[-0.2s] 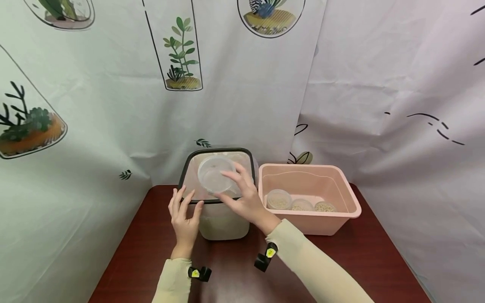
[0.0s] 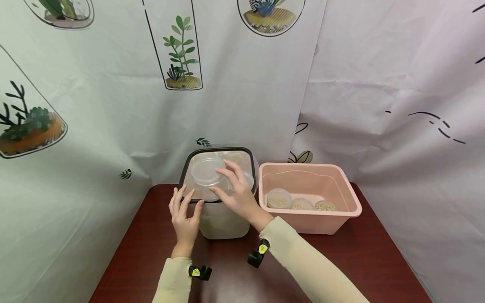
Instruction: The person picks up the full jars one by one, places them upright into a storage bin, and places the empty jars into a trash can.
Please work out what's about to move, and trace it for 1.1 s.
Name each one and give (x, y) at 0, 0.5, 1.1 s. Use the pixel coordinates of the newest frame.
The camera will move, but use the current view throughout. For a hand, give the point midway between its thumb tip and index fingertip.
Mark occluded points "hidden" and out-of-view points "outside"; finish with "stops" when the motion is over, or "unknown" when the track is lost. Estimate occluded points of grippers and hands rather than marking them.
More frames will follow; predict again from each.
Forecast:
empty clear plastic jar: (208, 171) (206, 184) hidden

